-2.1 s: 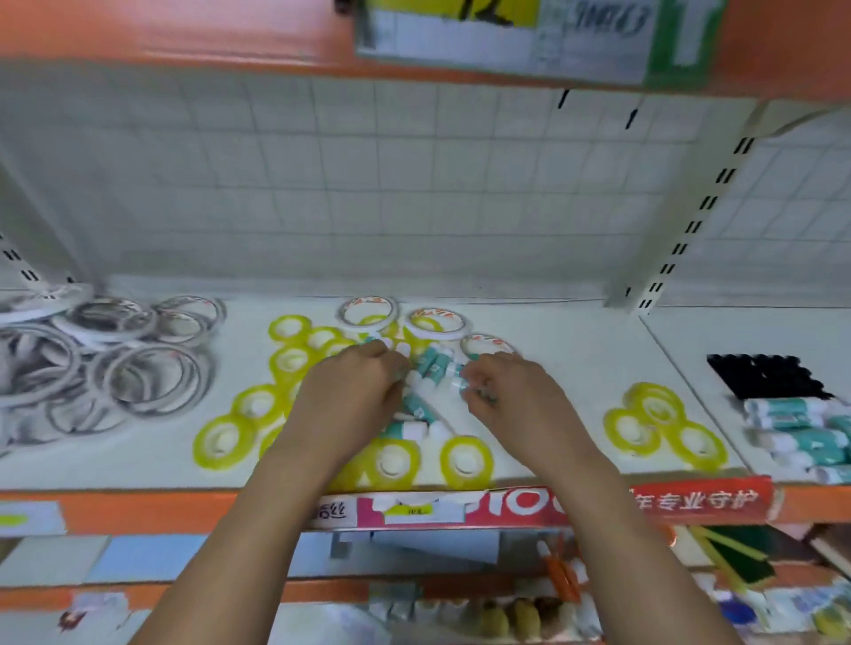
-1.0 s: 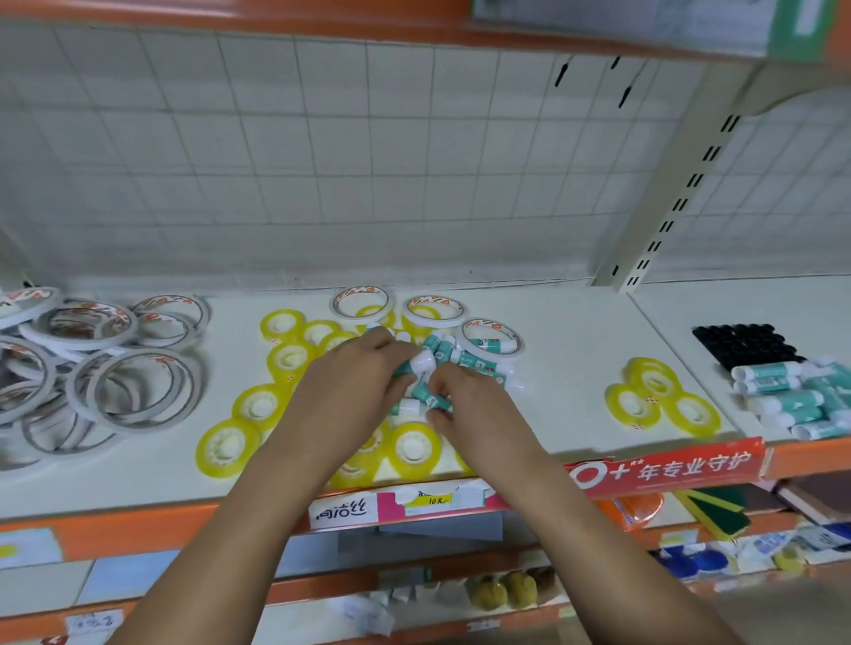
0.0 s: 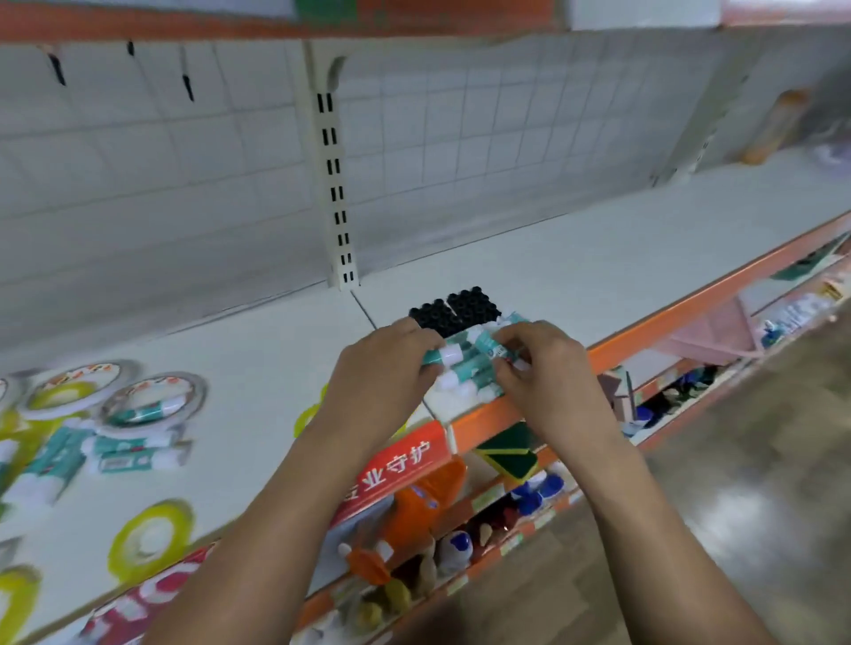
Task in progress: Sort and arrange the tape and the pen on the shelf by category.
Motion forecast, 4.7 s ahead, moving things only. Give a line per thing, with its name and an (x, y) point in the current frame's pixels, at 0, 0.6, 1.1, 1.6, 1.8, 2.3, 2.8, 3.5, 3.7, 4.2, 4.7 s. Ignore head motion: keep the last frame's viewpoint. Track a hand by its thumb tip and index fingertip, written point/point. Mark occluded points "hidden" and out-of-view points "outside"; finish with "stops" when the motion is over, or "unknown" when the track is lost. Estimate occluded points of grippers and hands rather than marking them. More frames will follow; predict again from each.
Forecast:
teal and white glue stick: (443, 355) (478, 339) (477, 345) (476, 344) (472, 344) hidden hidden hidden hidden hidden hidden
teal and white glue stick: (488, 344) (523, 330) (520, 333) (521, 332) (523, 332) hidden hidden hidden hidden hidden hidden
yellow tape roll: (7, 605) (7, 605) (7, 605) (7, 605) (7, 605) (7, 605) (7, 605) (9, 608) (27, 599) (106, 524) (293, 421)
yellow tape roll: (150, 540) (150, 540) (150, 540) (150, 540) (150, 540) (150, 540) (147, 532) (142, 520) (140, 520) (187, 490) (364, 394)
left hand: (441, 353)/(448, 334) (478, 337)/(476, 327) (479, 344)/(473, 336) (486, 344)/(475, 320) (480, 342)/(471, 319) (303, 388)/(298, 373) (214, 430)/(209, 407) outside outside/(29, 571) (76, 574)/(94, 496) (291, 446)/(287, 377)
right hand: (502, 360)/(497, 340) (528, 337)/(529, 321) (516, 338)/(521, 314) (513, 337)/(520, 310) (512, 331)/(517, 306) (353, 379)/(342, 367) (259, 408)/(254, 389) (34, 597)/(75, 510) (27, 600)/(62, 509) (101, 546)/(123, 463) (326, 421)/(341, 369)

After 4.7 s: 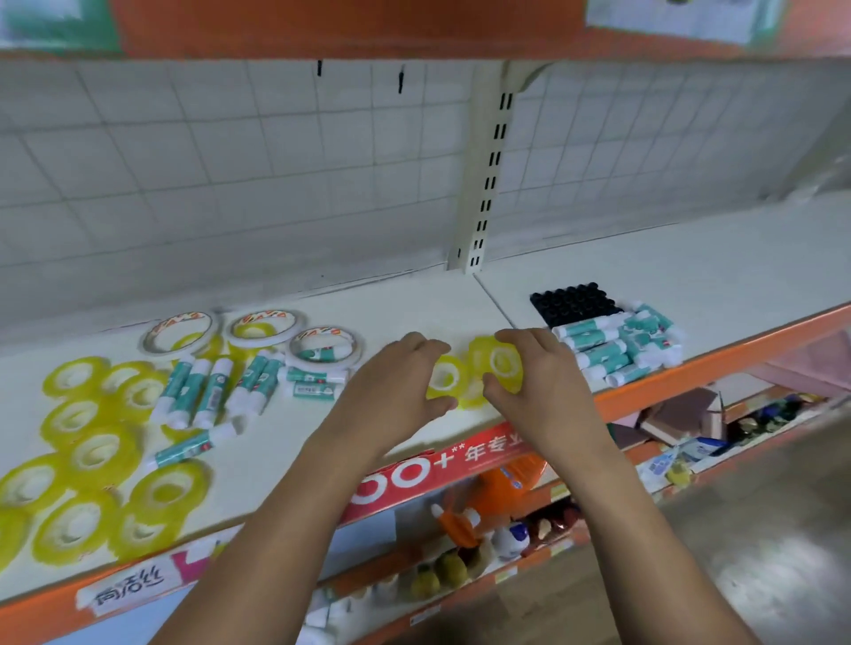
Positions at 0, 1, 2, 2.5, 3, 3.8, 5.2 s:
yellow tape roll: (144, 531) hidden (193, 498) (393, 404) (480, 351) hidden hidden
yellow tape roll: (169, 491) hidden (246, 451) (440, 387) (517, 371) hidden hidden
white tape ring: (324, 347) (324, 347) (324, 347) (324, 347) (324, 347) (320, 344) outside
white tape ring: (263, 327) (263, 327) (263, 327) (263, 327) (263, 327) (263, 327) outside
left hand: (456, 396)/(451, 337) (218, 444)/(202, 406) (209, 509)/(194, 474) (411, 412)/(403, 369) (494, 361)/(485, 325) (264, 385)/(261, 370) outside
right hand: (487, 379)/(498, 337) (265, 413)/(258, 382) (214, 478)/(233, 425) (420, 405)/(431, 353) (510, 376)/(507, 340) (298, 364)/(322, 331) outside

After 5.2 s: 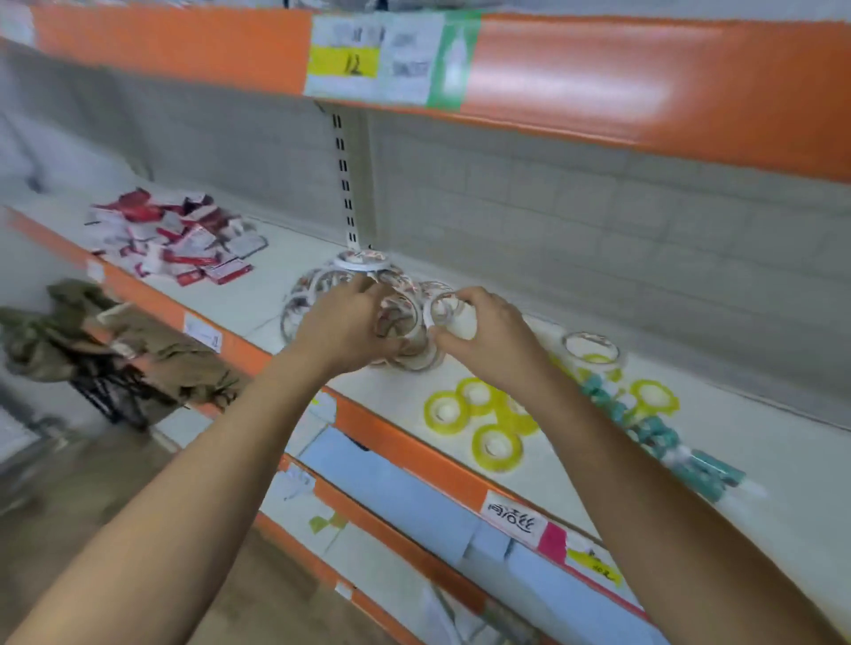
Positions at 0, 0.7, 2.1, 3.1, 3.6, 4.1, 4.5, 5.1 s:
white tape ring: (448, 315) (416, 317) hidden hidden hidden hidden hidden hidden
white tape ring: (394, 317) (381, 273) (398, 283) stops
yellow tape roll: (447, 411) (447, 411) (452, 413) outside outside hidden hidden hidden
yellow tape roll: (496, 447) (496, 447) (495, 443) outside outside hidden hidden hidden
teal and white glue stick: (698, 508) (698, 508) (698, 508) (698, 508) (698, 508) (698, 508) (698, 508) (703, 530)
teal and white glue stick: hidden (716, 468) (716, 468) (716, 468) (716, 468) (716, 468) (716, 468) (731, 487)
left hand: (414, 341)/(392, 297) (388, 291)/(373, 247) (458, 431)/(462, 388) outside outside outside (669, 484)/(660, 456) (695, 520)/(725, 511)
right hand: (430, 332)/(451, 305) (404, 315)/(419, 294) (465, 444)/(497, 406) outside outside outside (738, 494)/(731, 468) (734, 507)/(733, 505)

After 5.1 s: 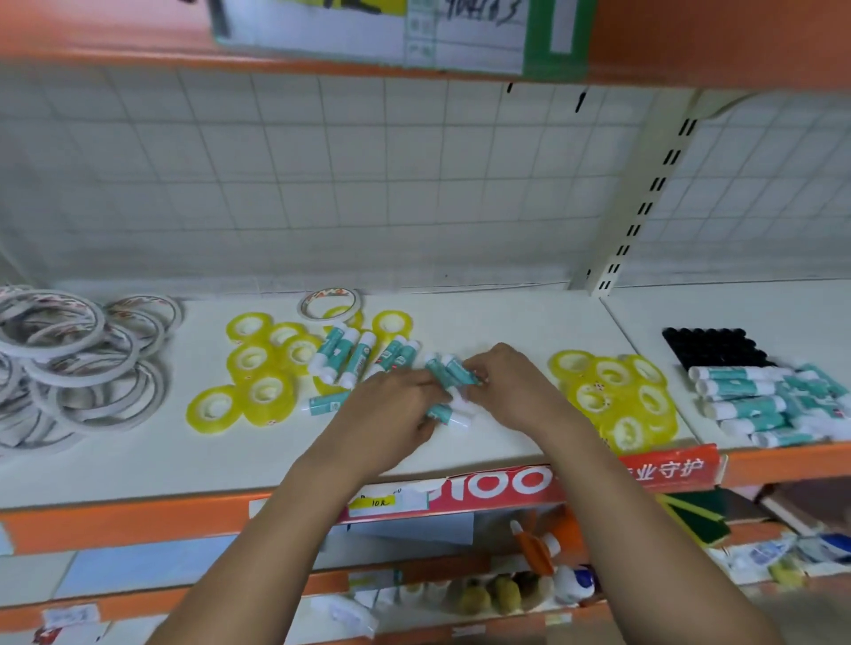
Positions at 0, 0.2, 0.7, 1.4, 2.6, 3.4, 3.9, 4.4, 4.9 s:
teal and white glue stick: (447, 415) (451, 414) (598, 385) (737, 347) (715, 347) (714, 343) (712, 342) (678, 332) (702, 343)
teal and white glue stick: (459, 370) (478, 358) (652, 368) (789, 341) (769, 354) (769, 354) (757, 354) (715, 342) (754, 355)
teal and white glue stick: (441, 375) (441, 375) (441, 375) (441, 375) (441, 375) (441, 375) (441, 375) (441, 375) (452, 358)
left hand: (433, 413)/(452, 392) (439, 411)/(455, 397) (602, 389)/(609, 376) (749, 345)/(747, 337) (735, 340)/(724, 342) (748, 347)/(731, 336) (742, 346)/(723, 340) (722, 330)/(712, 316) (554, 354)/(546, 344)
right hand: (464, 384)/(465, 382) (484, 372)/(484, 369) (654, 382)/(648, 359) (809, 349)/(786, 333) (800, 332)/(776, 328) (825, 359)/(806, 345) (821, 357)/(804, 339) (772, 341)/(756, 322) (590, 345)/(576, 323)

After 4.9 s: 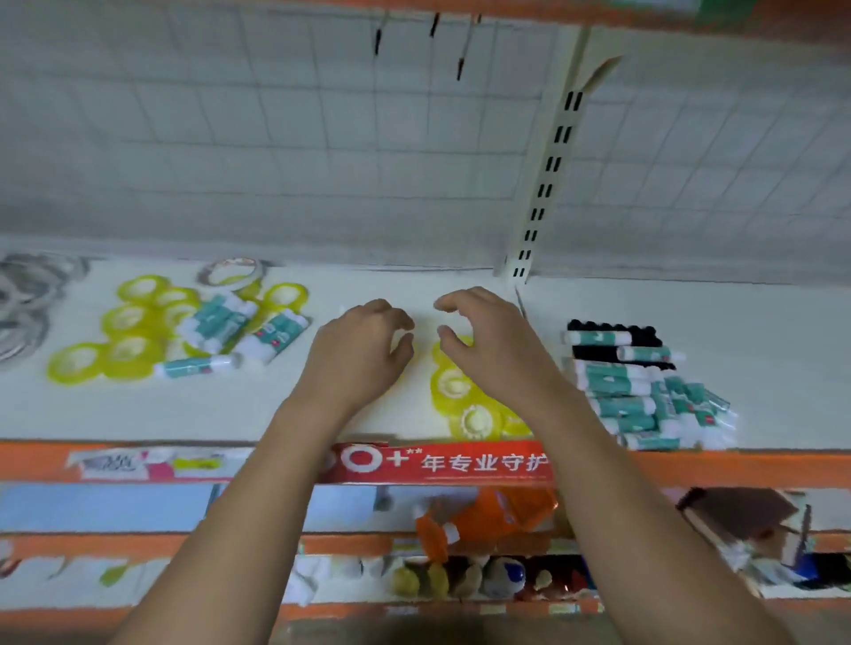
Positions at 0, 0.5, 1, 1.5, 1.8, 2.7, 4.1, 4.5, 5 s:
teal and white glue stick: (279, 338) (263, 324) (279, 327) (292, 337) (342, 322) (607, 329) (635, 337) hidden hidden
teal and white glue stick: (359, 318) (335, 315) (310, 321) (317, 337) (366, 338) (652, 338) (670, 349) hidden hidden
teal and white glue stick: (195, 366) (195, 366) (195, 366) (195, 366) (195, 366) (195, 366) (195, 366) (195, 366) (204, 398)
left hand: (409, 333)/(411, 324) (266, 329)/(270, 324) (275, 343)/(281, 326) (285, 345)/(288, 335) (340, 329)/(344, 320) (587, 326)/(591, 329) (613, 347)/(609, 346) (554, 322)/(552, 307) (221, 387)/(226, 367)
right hand: (443, 327)/(436, 304) (341, 324)/(355, 311) (327, 330)/(332, 317) (335, 343)/(339, 327) (381, 348)/(389, 320) (659, 345)/(643, 327) (660, 349)/(641, 339) (581, 321)/(575, 290) (266, 357)/(254, 336)

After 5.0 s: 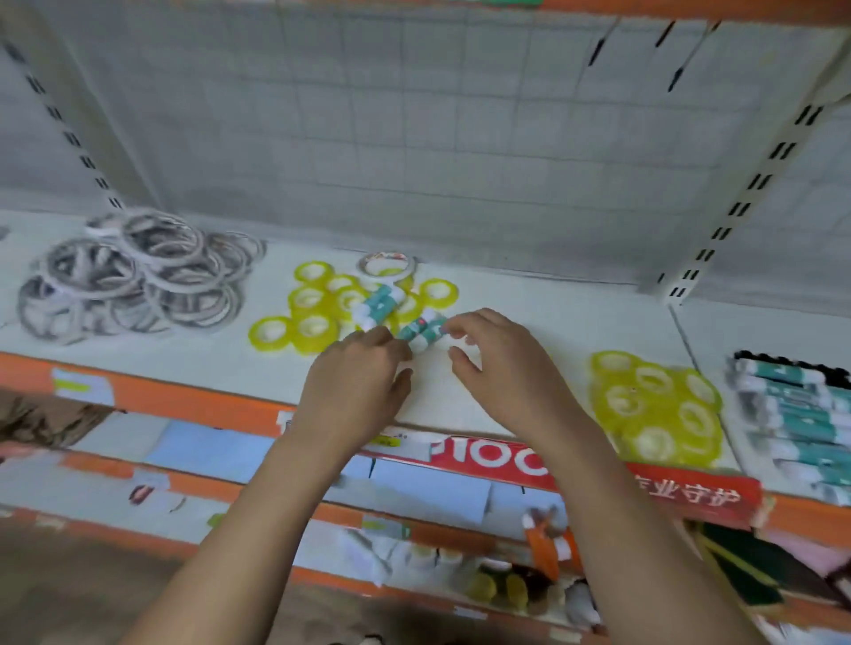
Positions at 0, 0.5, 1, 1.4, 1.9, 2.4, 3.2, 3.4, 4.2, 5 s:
teal and white glue stick: (370, 392) (386, 411) (430, 374) (659, 406) outside outside outside hidden hidden hidden
teal and white glue stick: (428, 335) (430, 338) (478, 348) (724, 423) outside outside outside hidden hidden hidden
left hand: (408, 372)/(408, 355) (376, 405)/(370, 410) (428, 367)/(432, 361) (661, 408)/(658, 398) outside outside outside outside (400, 339)/(402, 323) (391, 317)/(391, 302)
right hand: (454, 350)/(442, 329) (454, 345)/(430, 320) (473, 355)/(477, 332) (734, 438)/(731, 406) outside outside outside outside (443, 321)/(439, 302) (424, 342)/(425, 331)

